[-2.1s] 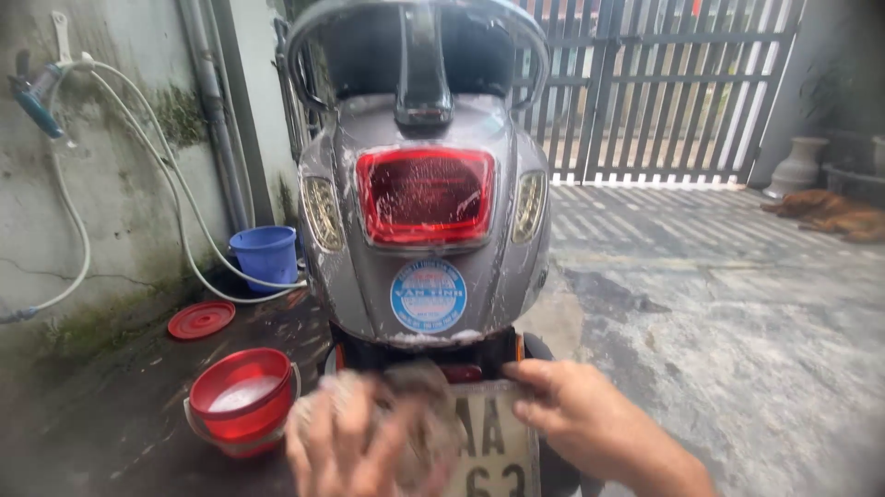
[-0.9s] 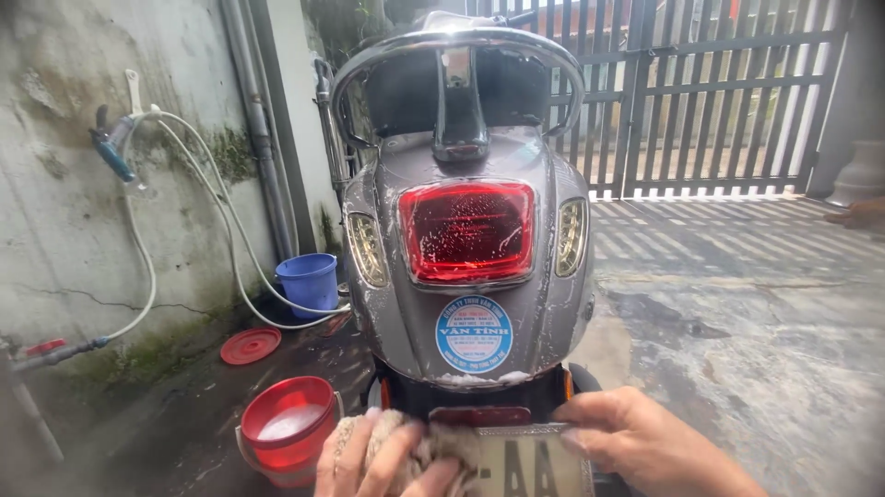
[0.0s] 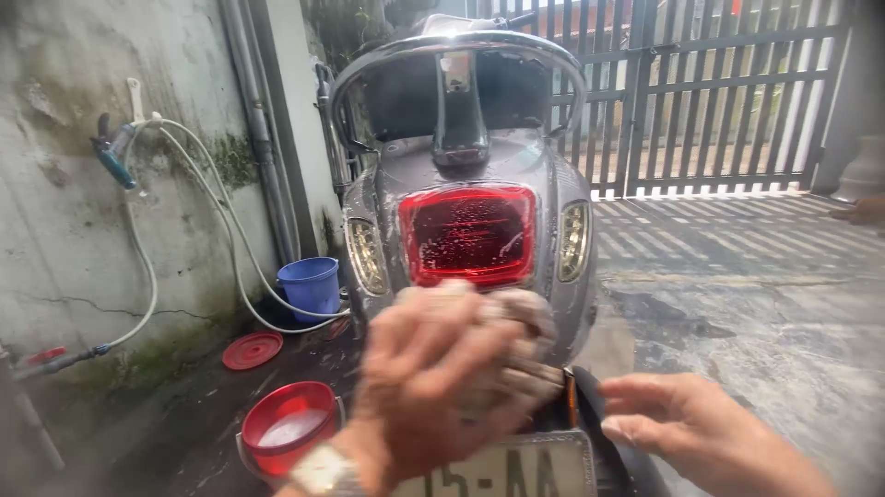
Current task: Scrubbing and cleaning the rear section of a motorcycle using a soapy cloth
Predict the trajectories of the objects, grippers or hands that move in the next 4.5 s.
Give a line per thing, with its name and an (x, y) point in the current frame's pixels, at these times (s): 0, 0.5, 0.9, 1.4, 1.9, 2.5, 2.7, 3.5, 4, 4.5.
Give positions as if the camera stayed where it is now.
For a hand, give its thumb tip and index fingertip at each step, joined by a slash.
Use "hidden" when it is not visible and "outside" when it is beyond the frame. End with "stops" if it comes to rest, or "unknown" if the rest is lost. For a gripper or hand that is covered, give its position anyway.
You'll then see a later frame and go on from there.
beige soapy cloth: (491, 352) (394, 323) (400, 245) (511, 223) (513, 190) (568, 244) (546, 198) (420, 339) (437, 495) outside
left hand: (527, 385)/(506, 335) (391, 288)/(364, 269) (400, 224)/(395, 204) (555, 260)/(559, 207) (578, 240)/(559, 199) (617, 290)/(592, 258) (591, 199)/(562, 205) (432, 347)/(407, 304) outside/(440, 468) outside/(526, 496)
right hand: (605, 433)/(581, 409) (533, 398)/(589, 314) (524, 400)/(593, 312) (525, 402)/(592, 312) (517, 393)/(583, 325) (572, 405)/(633, 361) (582, 395)/(609, 370) (515, 409)/(557, 367) (546, 418)/(570, 326) (590, 483)/(569, 386)

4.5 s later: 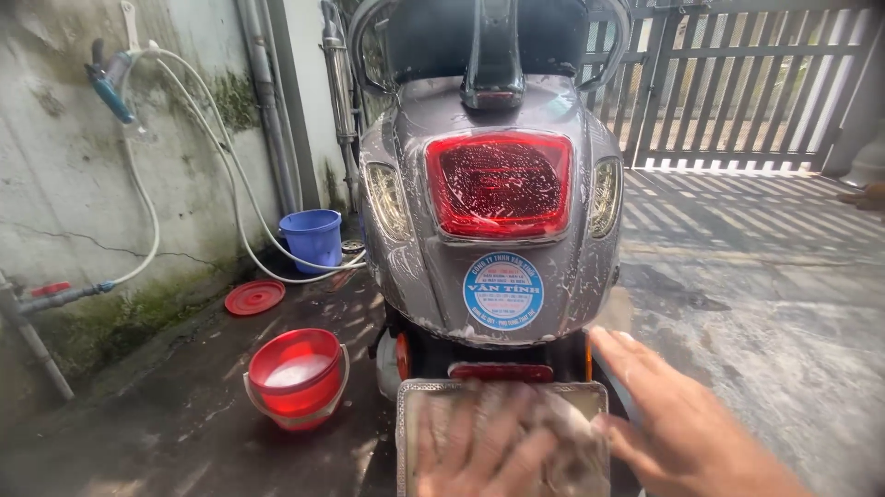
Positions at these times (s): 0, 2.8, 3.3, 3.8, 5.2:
beige soapy cloth: (512, 435) (604, 418) (484, 404) (566, 407) (548, 391)
right hand: (606, 429)/(594, 338) (564, 413)/(600, 390) (432, 420)/(446, 362) (512, 403)/(561, 371) (499, 403)/(534, 363)

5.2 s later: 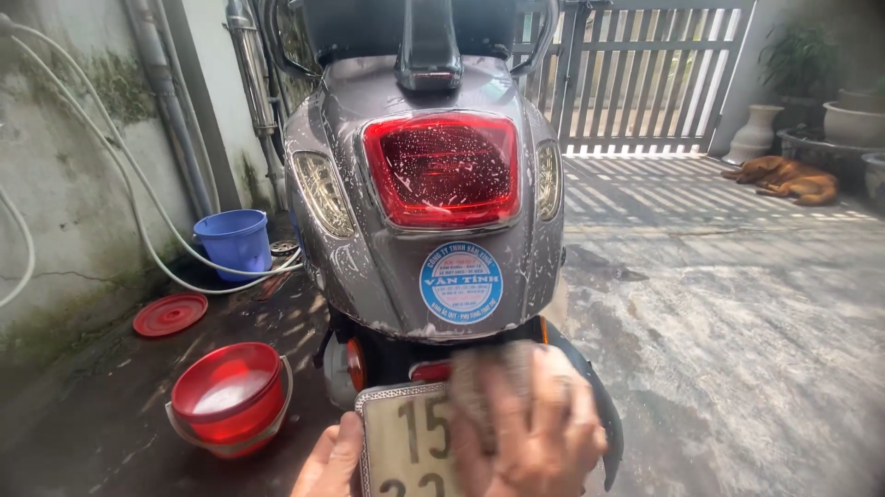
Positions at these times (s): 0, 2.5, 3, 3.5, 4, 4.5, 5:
beige soapy cloth: (505, 393) (346, 256) (444, 146) (514, 138) (527, 86) (559, 122) (568, 181)
left hand: (354, 420)/(376, 446) (362, 412)/(377, 413) unknown
right hand: (455, 414)/(489, 367) (303, 324)/(282, 291) (416, 133)/(420, 100) (509, 132)/(504, 107) (523, 63)/(518, 62) (559, 86)/(552, 99) (580, 154)/(567, 163)

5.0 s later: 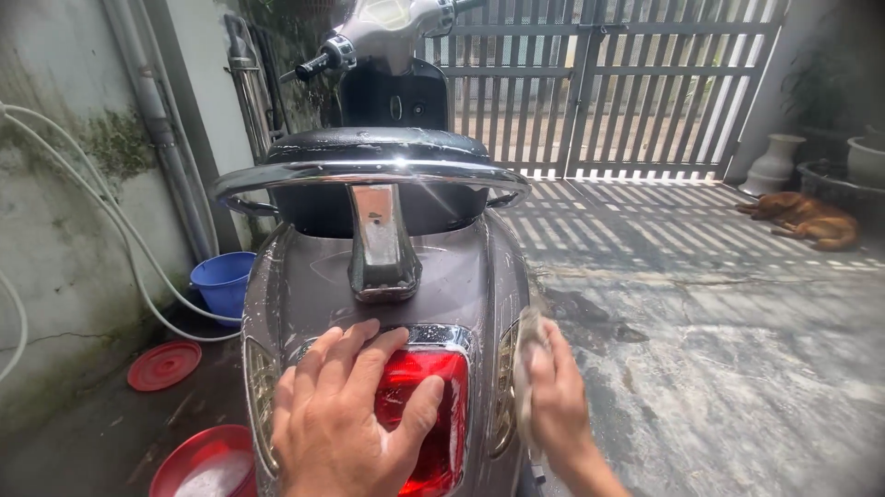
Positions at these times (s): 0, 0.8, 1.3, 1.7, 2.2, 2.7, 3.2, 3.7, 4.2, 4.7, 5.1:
beige soapy cloth: (530, 373) (488, 340) (429, 313) (372, 357) (308, 318) (282, 265) (264, 245) (304, 490) (287, 471) (406, 459) outside
left hand: (436, 383)/(404, 336) (419, 386)/(390, 344) (354, 378)/(324, 331) (352, 471)/(307, 352) (347, 334)/(310, 279) (268, 255)/(278, 241) (256, 226)/(271, 241) (366, 416)/(330, 375) (301, 482)/(273, 409) outside/(428, 407) outside
right hand: (541, 355)/(534, 337) (490, 319)/(479, 298) (414, 316)/(434, 287) (358, 353)/(364, 304) (362, 303)/(374, 241) (374, 311)/(395, 238) (385, 303)/(394, 240) (368, 318)/(366, 262) (378, 315)/(384, 253) (368, 282)/(366, 264) (367, 265)/(372, 278)

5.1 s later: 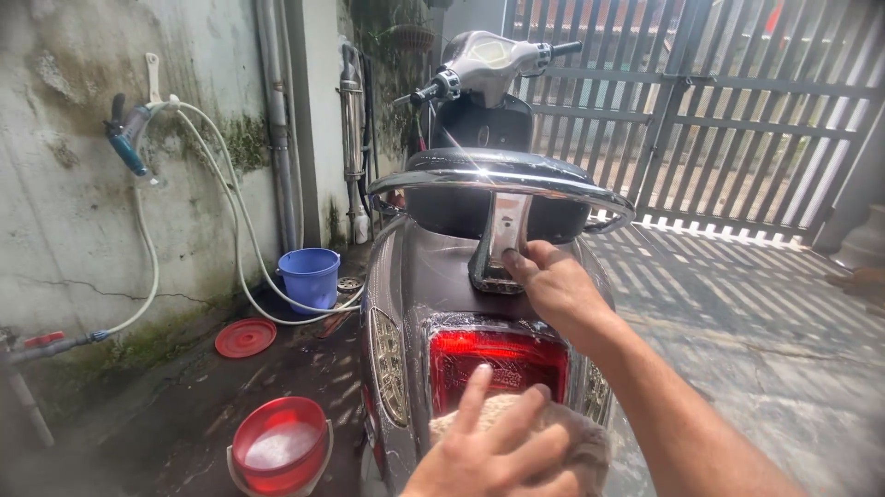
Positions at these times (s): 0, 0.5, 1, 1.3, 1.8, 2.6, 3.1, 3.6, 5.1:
beige soapy cloth: (532, 439) (432, 304) (406, 394) (387, 283) (439, 384) (535, 353) (526, 350) (573, 274) (590, 414)
left hand: (570, 470)/(581, 460) (429, 290)/(422, 277) (407, 377)/(389, 346) (378, 264)/(409, 263) (442, 384)/(415, 336) (562, 374)/(545, 330) (524, 292)/(525, 246) (524, 328)/(521, 295) (516, 311)/(522, 315)
right hand: (507, 251)/(503, 264) (498, 267)/(493, 256) (497, 268)/(487, 259) (501, 268)/(490, 259) (502, 267)/(496, 258) (546, 253)/(533, 242) (489, 388)/(532, 300) (556, 258)/(557, 242) (562, 431)/(573, 407)

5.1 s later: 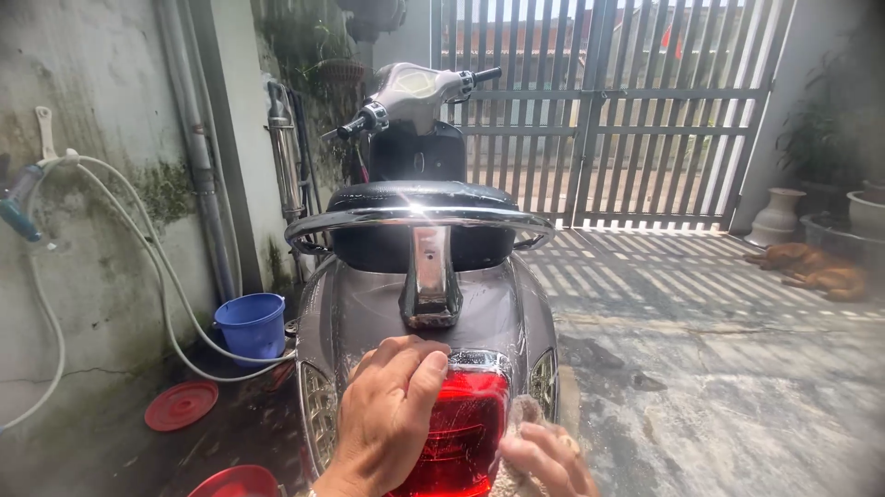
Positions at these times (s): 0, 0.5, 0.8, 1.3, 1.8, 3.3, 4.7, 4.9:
beige soapy cloth: (532, 449) (517, 348) (543, 336) (566, 419) (544, 438) (501, 361) (381, 319) (366, 366)
left hand: (436, 360)/(449, 359) (448, 369)/(455, 365) (453, 372)/(450, 360) (451, 367)/(452, 359) (456, 375)/(452, 360) (421, 366)/(422, 336) (373, 337)/(355, 301) (355, 387)/(351, 346)
right hand: (509, 471)/(515, 445) (508, 313)/(515, 295) (537, 294)/(535, 324) (567, 394)/(562, 378) (540, 422)/(558, 402) (488, 342)/(471, 327) (423, 399)/(483, 294) (412, 405)/(460, 297)

